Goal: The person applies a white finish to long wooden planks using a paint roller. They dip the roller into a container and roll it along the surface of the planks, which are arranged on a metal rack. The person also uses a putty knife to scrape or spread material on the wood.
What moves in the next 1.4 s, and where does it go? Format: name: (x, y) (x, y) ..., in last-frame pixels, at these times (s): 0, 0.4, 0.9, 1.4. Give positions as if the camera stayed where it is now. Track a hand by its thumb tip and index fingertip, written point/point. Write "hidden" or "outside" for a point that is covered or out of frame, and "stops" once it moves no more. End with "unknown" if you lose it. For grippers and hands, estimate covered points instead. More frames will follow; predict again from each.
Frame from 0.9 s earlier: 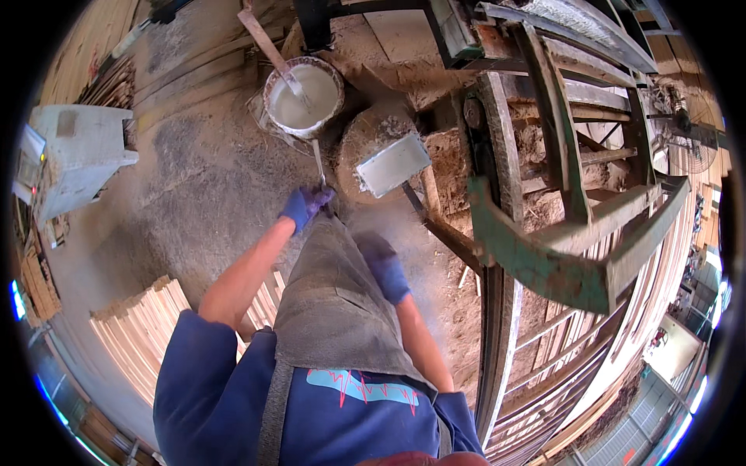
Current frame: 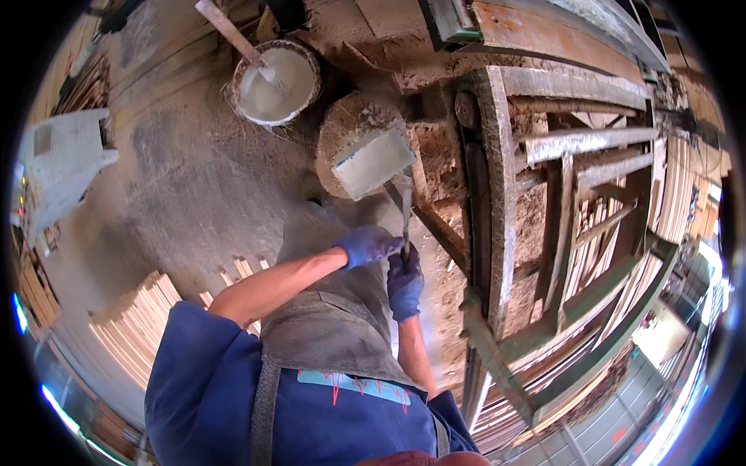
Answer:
narrow metal putty knife: (407, 218) (422, 257) (397, 206) (409, 146)
white rectangular tray with black handle: (373, 164) (366, 158) (337, 139) (288, 149)
left hand: (395, 242)/(393, 241) (391, 183)/(401, 185) (350, 198)/(348, 204) (300, 204)/(300, 210)
right hand: (396, 257)/(406, 244) (418, 287)/(417, 279) (406, 229)/(408, 225) (410, 153)/(416, 157)

